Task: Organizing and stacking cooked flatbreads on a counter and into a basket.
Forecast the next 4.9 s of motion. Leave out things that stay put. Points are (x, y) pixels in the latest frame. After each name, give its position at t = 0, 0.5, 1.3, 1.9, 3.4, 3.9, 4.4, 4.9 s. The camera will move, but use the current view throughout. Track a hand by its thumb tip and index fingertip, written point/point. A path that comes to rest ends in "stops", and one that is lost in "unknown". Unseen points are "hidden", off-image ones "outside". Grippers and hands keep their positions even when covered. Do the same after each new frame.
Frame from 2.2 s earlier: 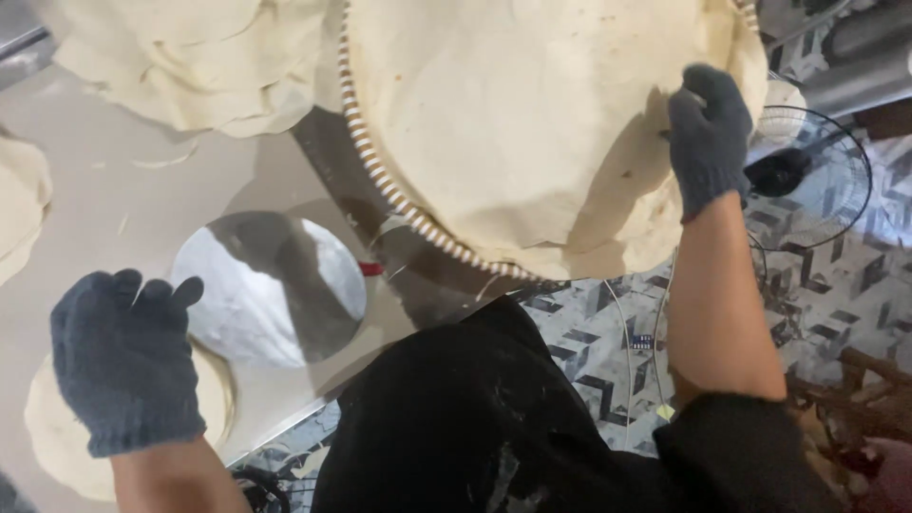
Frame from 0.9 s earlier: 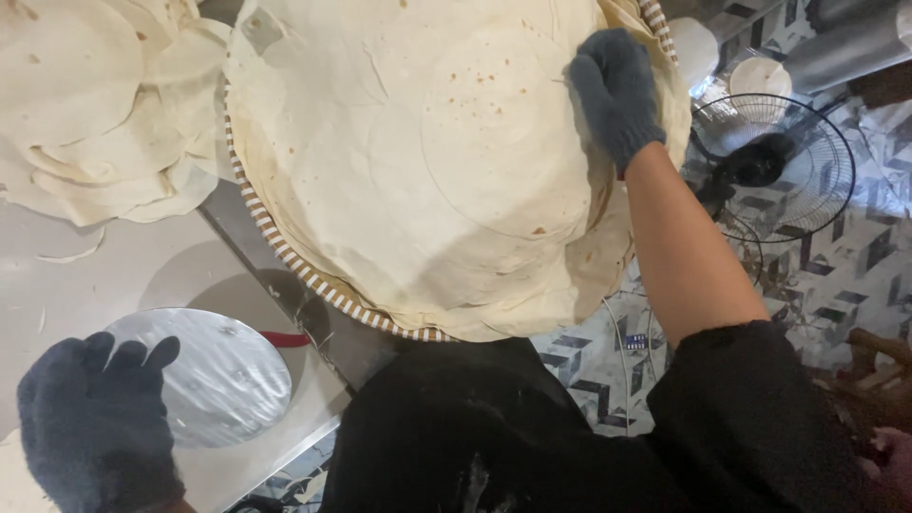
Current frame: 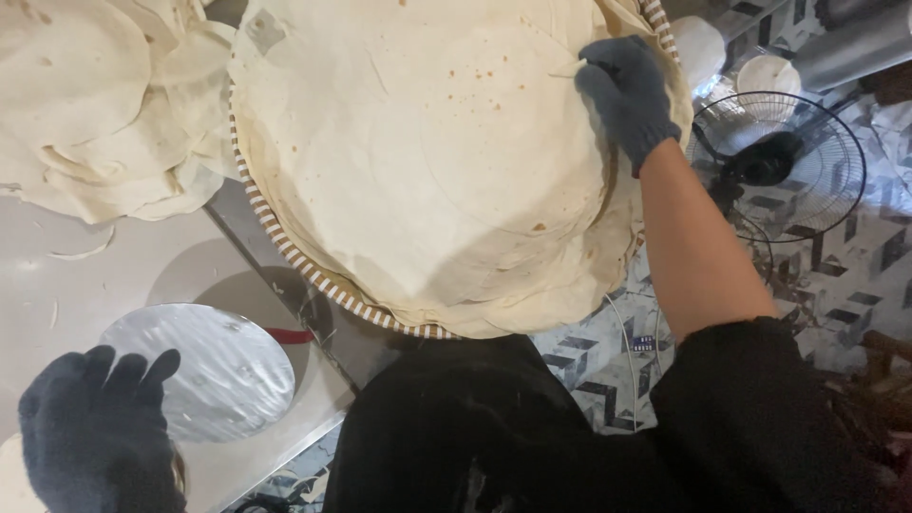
round pale flatbread: (506, 128) (521, 125) (523, 121) (587, 161) (222, 346) (301, 220) (301, 255) (168, 314)
left hand: (64, 391)/(76, 371) (67, 374)/(71, 348) (98, 362)/(105, 338) (212, 336)/(215, 321) (335, 246)/(379, 228) (304, 233)/(314, 226) (304, 275)/(302, 280) (75, 326)/(93, 323)
right hand: (582, 79)/(587, 65) (607, 44)/(614, 47) (592, 33)/(606, 35) (533, 187)/(526, 187) (414, 182)/(388, 194) (474, 212)/(469, 217) (459, 244)/(461, 252) (328, 351)/(322, 351)

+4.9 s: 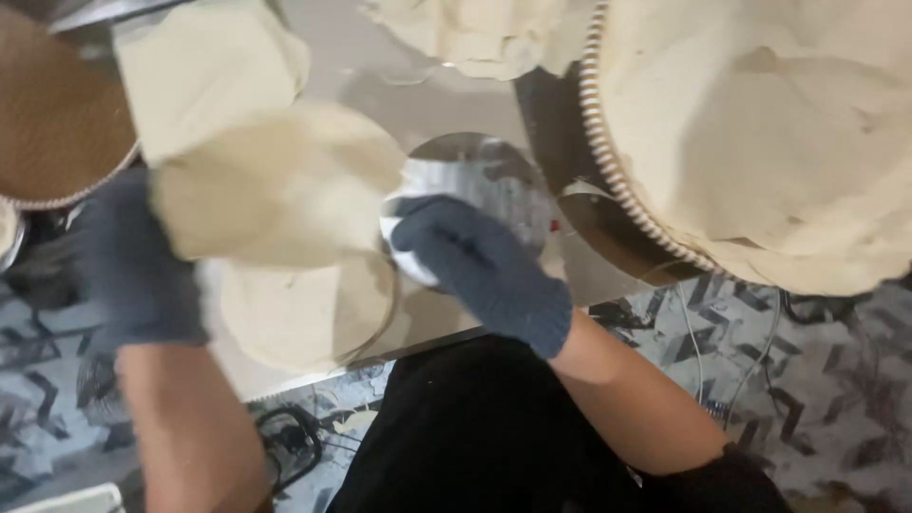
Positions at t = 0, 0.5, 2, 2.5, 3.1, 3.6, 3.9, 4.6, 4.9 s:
round pale flatbread: (282, 185) (251, 100) stops
round pale flatbread: hidden hidden (778, 333) (662, 322) (458, 183) (447, 210) (302, 190) (275, 266) (275, 266)
left hand: (143, 198)/(158, 202) (595, 207)/(588, 186) unknown
right hand: (427, 250)/(415, 253) (612, 373)/(604, 377) (781, 433)/(763, 416) (710, 322)/(678, 310) (524, 220)/(520, 232) (523, 220)/(517, 230) (403, 175)/(387, 174) (453, 210)/(460, 216) (652, 131)/(654, 122)

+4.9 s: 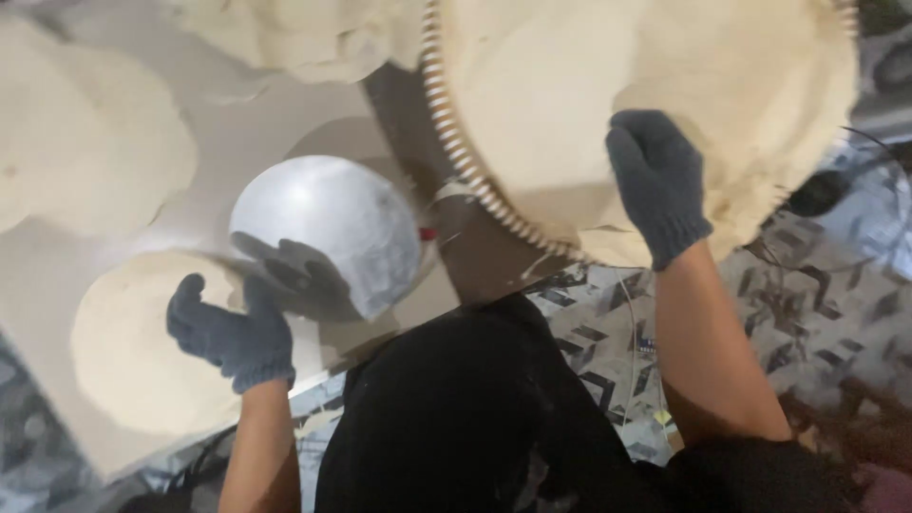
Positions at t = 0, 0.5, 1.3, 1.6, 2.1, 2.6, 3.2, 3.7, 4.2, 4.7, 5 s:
round pale flatbread: hidden (619, 72) (619, 72) (628, 77) (566, 108) (444, 168) (429, 226) (336, 246) (258, 280) (206, 306) (235, 265)
left hand: (251, 286)/(196, 286) (275, 284)/(232, 275) (265, 289)/(228, 280) (263, 286)/(228, 276) (362, 252)/(324, 239) (359, 258)/(370, 253) (373, 283)/(379, 290) (251, 270)/(253, 268) (154, 284)/(173, 264) (118, 294)/(151, 279) (121, 303)/(181, 262)
right hand: (609, 136)/(611, 126) (691, 46)/(703, 51) (701, 64)/(719, 59) (720, 69)/(719, 82) (704, 37)/(694, 43) (592, 91)/(542, 65) (518, 238)/(517, 242) (423, 295)/(426, 309) (377, 342)/(369, 334) (328, 321)/(344, 309) (333, 267)/(308, 264)

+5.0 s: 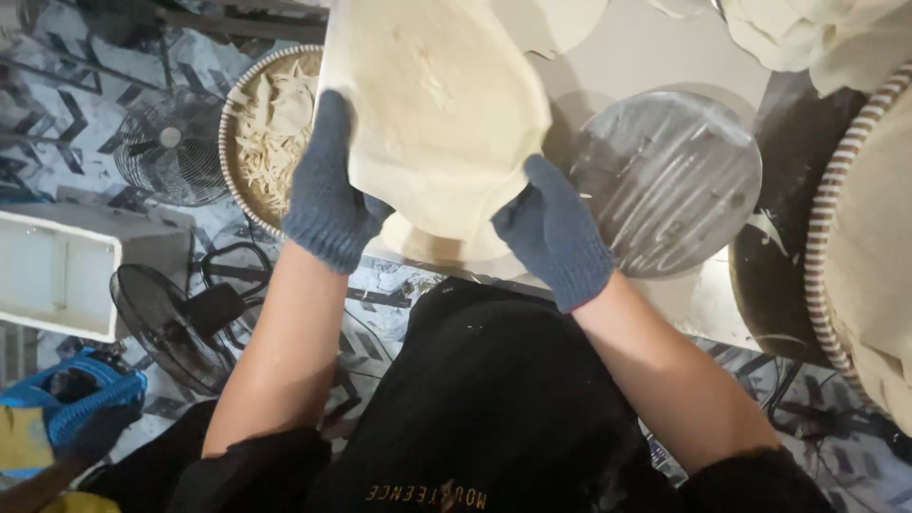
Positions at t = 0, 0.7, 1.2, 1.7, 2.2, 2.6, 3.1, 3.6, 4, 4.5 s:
round pale flatbread: (439, 114) (420, 150) stops
left hand: (326, 96)/(379, 91) (375, 189)/(358, 196) (419, 194)/(389, 163) (467, 184)/(424, 147) (390, 205)/(359, 197) (375, 187)/(351, 192) (356, 195)/(344, 195) (402, 136)/(361, 115) (416, 120)/(377, 111) (625, 141)/(608, 116)
right hand: (528, 161)/(490, 152) (477, 224)/(474, 197) (478, 252)/(466, 246) (613, 212)/(595, 204) outside outside outside outside outside outside

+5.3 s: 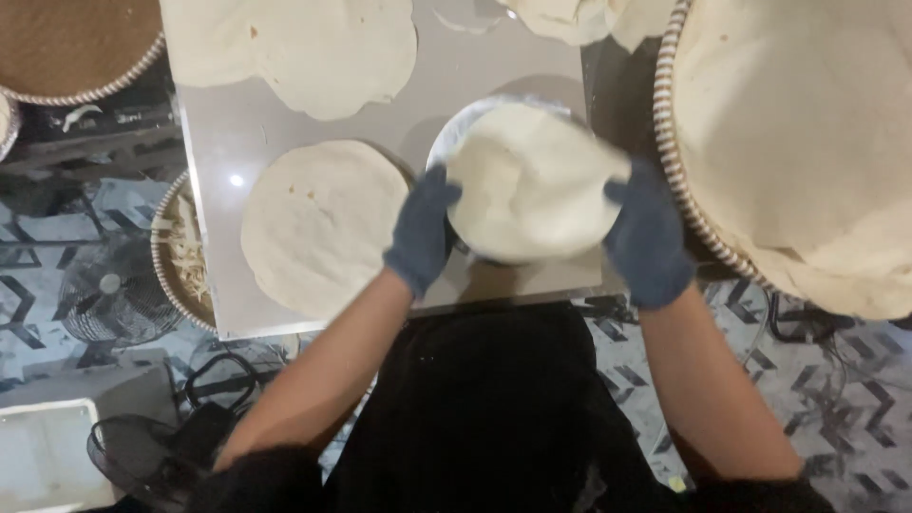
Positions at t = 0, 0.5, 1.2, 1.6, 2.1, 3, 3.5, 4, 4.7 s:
round pale flatbread: (533, 182) (509, 180) (350, 164) (276, 38) stops
round pale flatbread: hidden hidden hidden hidden (791, 91) (773, 97) outside (773, 239) (493, 215)
left hand: (454, 201)/(450, 184) (445, 223)/(446, 230) (265, 196)/(276, 181) (497, 114)/(494, 116) (757, 11)/outside (733, 40)/(723, 40) outside (861, 162)/(864, 151) (413, 234)/(413, 243)
right hand: (614, 187)/(602, 169) (574, 225)/(574, 243) (521, 221)/(517, 217) (770, 176)/(783, 163) (773, 230)/(789, 214) (731, 249)/(756, 231) (748, 239)/(767, 222) (740, 316)/(775, 283) (568, 262)/(560, 263)

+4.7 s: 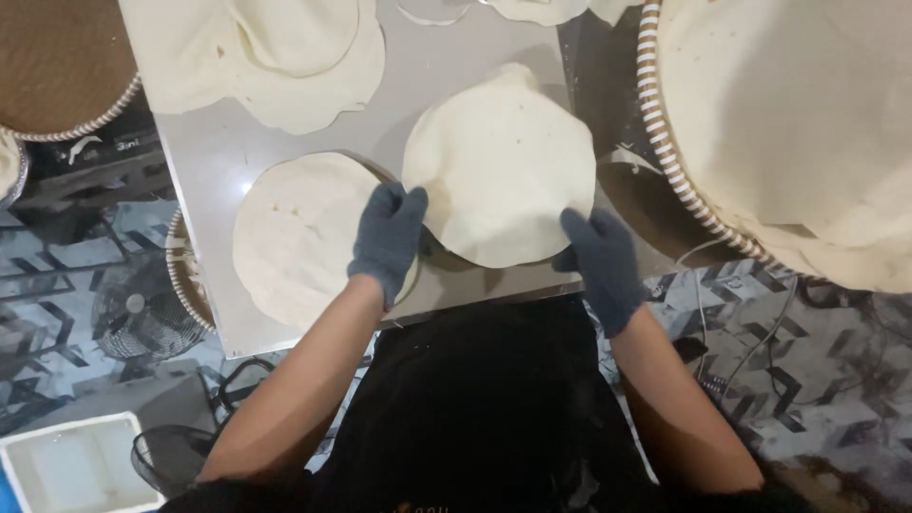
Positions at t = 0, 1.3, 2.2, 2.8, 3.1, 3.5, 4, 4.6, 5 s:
round pale flatbread: (500, 171) (373, 206) (258, 232) stops
round pale flatbread: hidden hidden hidden (835, 47) (835, 47) (835, 47) (841, 37) (895, 84) (836, 246)
left hand: (418, 188)/(419, 198) (314, 262)/(316, 273) (301, 246)/(271, 248) (294, 248)/(273, 254) (296, 249)/(279, 255) (295, 247)/(278, 251) (302, 241)/(278, 243) (312, 228)/(286, 229) (527, 254)/(519, 229)
right hand: (575, 210)/(568, 214) (431, 217)/(446, 235) outside outside outside outside outside outside/(899, 116) (892, 204)/outside

